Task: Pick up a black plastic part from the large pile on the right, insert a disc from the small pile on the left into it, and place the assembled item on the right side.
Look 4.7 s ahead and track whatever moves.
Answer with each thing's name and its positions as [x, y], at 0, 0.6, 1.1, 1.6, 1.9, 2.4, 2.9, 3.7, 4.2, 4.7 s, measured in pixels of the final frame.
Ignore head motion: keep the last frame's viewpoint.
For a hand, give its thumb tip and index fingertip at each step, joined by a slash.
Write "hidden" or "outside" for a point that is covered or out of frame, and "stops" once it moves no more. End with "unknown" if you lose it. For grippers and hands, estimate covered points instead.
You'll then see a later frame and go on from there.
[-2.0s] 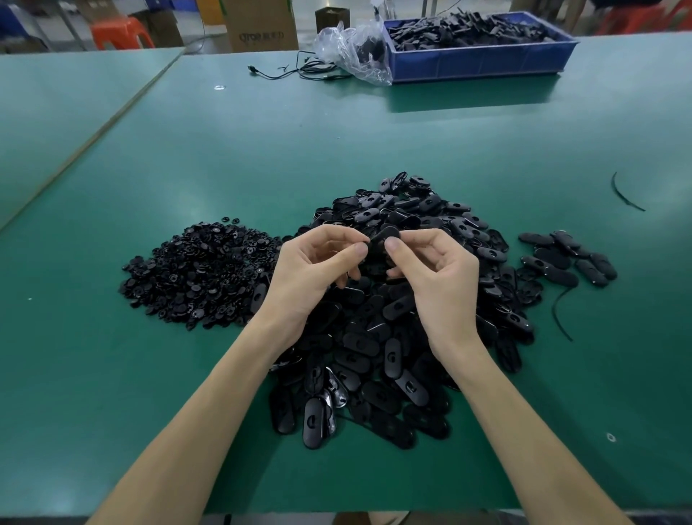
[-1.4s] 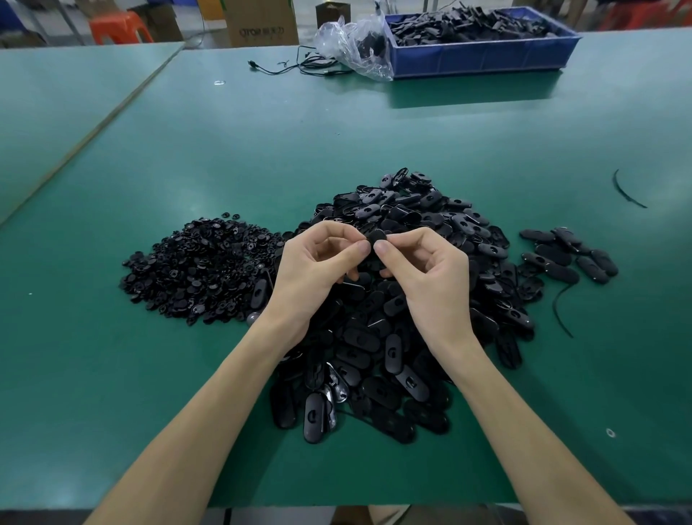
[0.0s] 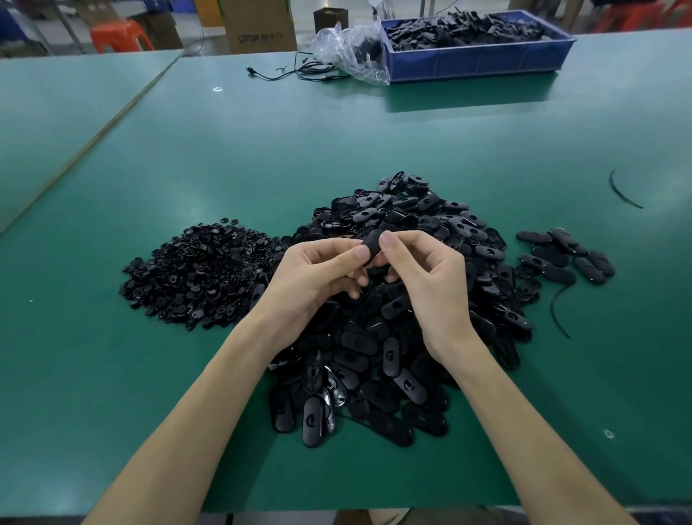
left hand: [366, 253]/[369, 261] [365, 258]/[376, 258] [363, 260]/[375, 262] [365, 260]/[372, 263] [365, 259]/[375, 260] [362, 263]/[370, 262] [363, 263]/[370, 265] [360, 253]/[378, 247] [358, 255]/[372, 252] [359, 249]/[371, 253]
right hand: [385, 236]/[378, 242] [387, 237]/[380, 248] [382, 242]/[379, 251] [373, 251]/[380, 255] [375, 246]/[380, 251] [373, 254]/[370, 244] [375, 254]/[372, 247] [380, 245]/[372, 230] [379, 248]/[375, 237] [374, 249]/[380, 249]

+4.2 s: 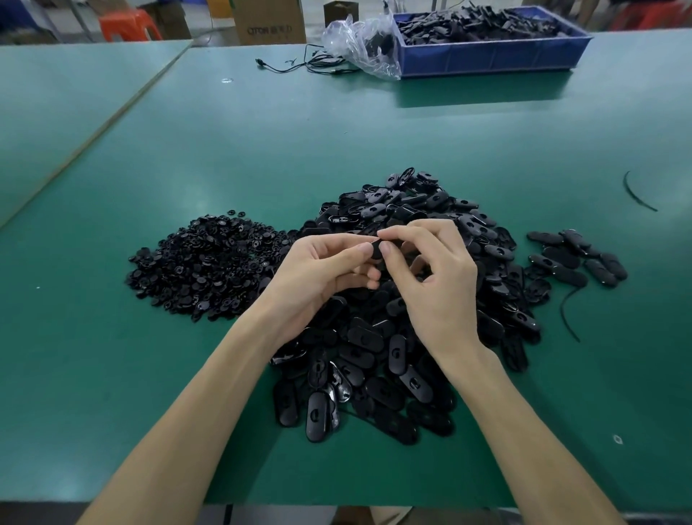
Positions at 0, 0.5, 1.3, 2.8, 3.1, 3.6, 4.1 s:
left hand: [367, 251]/[380, 248] [368, 245]/[380, 249] [372, 248]/[377, 256] [363, 260]/[369, 264] [367, 260]/[370, 265] [369, 254]/[373, 258] [366, 250]/[363, 243]
right hand: [388, 245]/[384, 233] [382, 245]/[389, 245] [381, 247]/[381, 237] [381, 250]/[385, 248] [382, 253]/[386, 250] [389, 244]/[393, 243] [380, 257]/[373, 234]

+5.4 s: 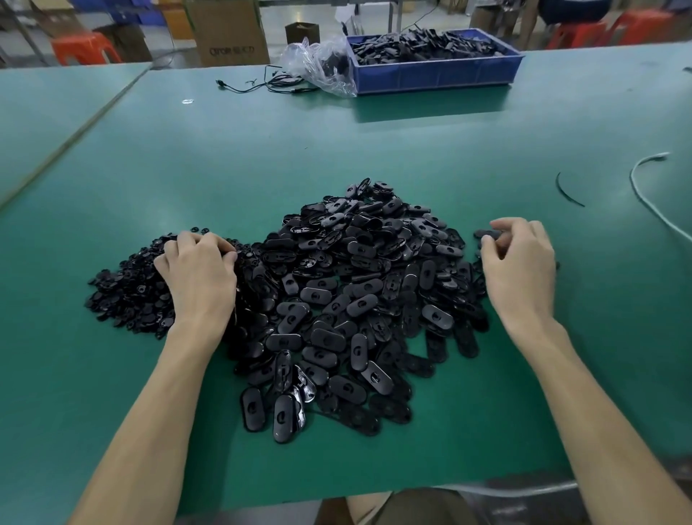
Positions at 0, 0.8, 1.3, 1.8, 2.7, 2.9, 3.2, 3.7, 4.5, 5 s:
black oval plastic part: hidden hidden [354, 259] [352, 259] [342, 240] [337, 244] [335, 249] [332, 245] [329, 243] [326, 244]
small black disc: hidden hidden hidden [283, 241] [301, 248] [304, 240] [309, 238] hidden hidden hidden
left hand: [227, 251]/[223, 251] [218, 234]/[218, 240] [224, 238]/[224, 235] [284, 240]/[280, 241] [308, 251]/[291, 247] [307, 245]/[298, 242] [304, 244]/[307, 234] [315, 247]/[315, 240] [322, 249]/[317, 249] [323, 253]/[320, 252]
right hand: [490, 237]/[492, 229] [337, 263]/[341, 241] [342, 260]/[339, 250] [342, 259]/[336, 250] [349, 239]/[346, 221] [345, 239]/[339, 225] [346, 238]/[341, 233] [344, 239]/[346, 235] [342, 240]/[345, 238] [336, 249]/[341, 246]

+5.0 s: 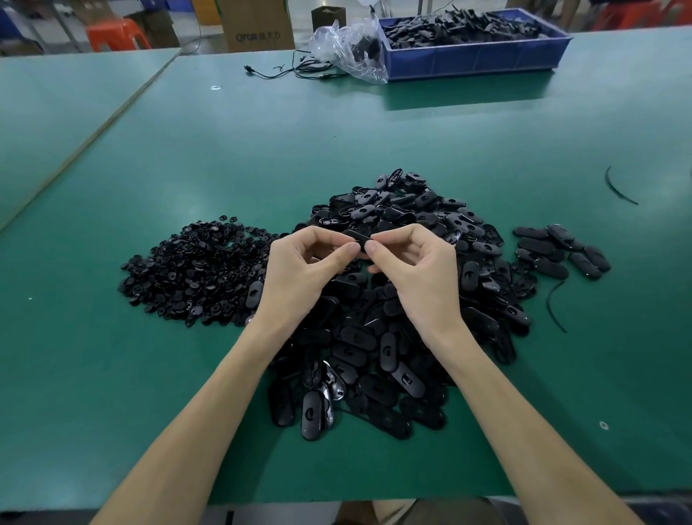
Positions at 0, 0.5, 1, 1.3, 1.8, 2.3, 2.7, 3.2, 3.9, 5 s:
black oval plastic part: [358, 238] [355, 241] [358, 246] [359, 249] [360, 250] [371, 249] [372, 249] [360, 246] [356, 248] [354, 241]
right hand: [368, 244]/[374, 241] [366, 249]/[371, 245] [365, 250]/[373, 235] [366, 251]/[371, 240] [361, 256]/[366, 246] [371, 258]/[372, 244] [369, 258]/[370, 244] [375, 249]/[366, 238] [370, 253]/[362, 240] [362, 266]/[363, 239]

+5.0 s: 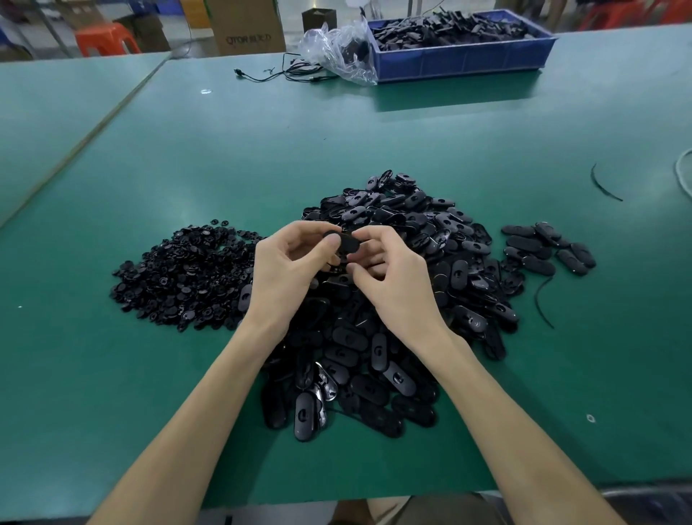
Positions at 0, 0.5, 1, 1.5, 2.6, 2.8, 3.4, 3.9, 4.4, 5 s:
black oval plastic part: [343, 242] [533, 240] [546, 246] stops
black oval plastic part: hidden hidden hidden hidden [359, 266] [349, 257] [350, 247] [348, 247] [346, 247] [342, 248]
small black disc: hidden hidden hidden hidden hidden hidden [313, 234] [328, 239] hidden hidden
left hand: [335, 244]/[336, 236] [507, 236]/[515, 228] [509, 226]/[529, 208] [323, 192]/[346, 183] [221, 241]/[224, 246] [227, 226]/[229, 231] [304, 233]/[309, 239] [320, 241]/[331, 233] [335, 253]/[336, 249] [331, 252]/[333, 248]
right hand: [352, 268]/[352, 240] [350, 279]/[342, 257] [345, 273]/[339, 255] [334, 280]/[349, 247] [352, 267]/[350, 265] [354, 261]/[348, 260] [360, 252]/[354, 238] [359, 251]/[355, 239] [355, 258]/[349, 241] [352, 261]/[345, 243]

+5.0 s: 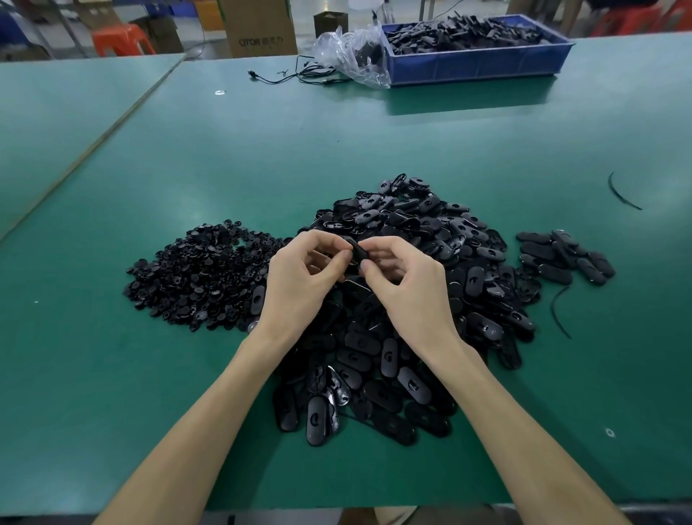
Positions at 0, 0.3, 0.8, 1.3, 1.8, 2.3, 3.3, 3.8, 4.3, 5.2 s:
black oval plastic part: [357, 251] [358, 251] [353, 251] [357, 257] [356, 258] [354, 259] [360, 258] [371, 254] [358, 250] [358, 246]
left hand: [346, 255]/[347, 251] [348, 256]/[350, 253] [351, 258]/[343, 236] [356, 267]/[352, 259] [345, 263]/[348, 263] [345, 267]/[345, 272] [351, 267]/[349, 271] [356, 255]/[363, 259] [344, 251]/[350, 261] [355, 253]/[355, 251]

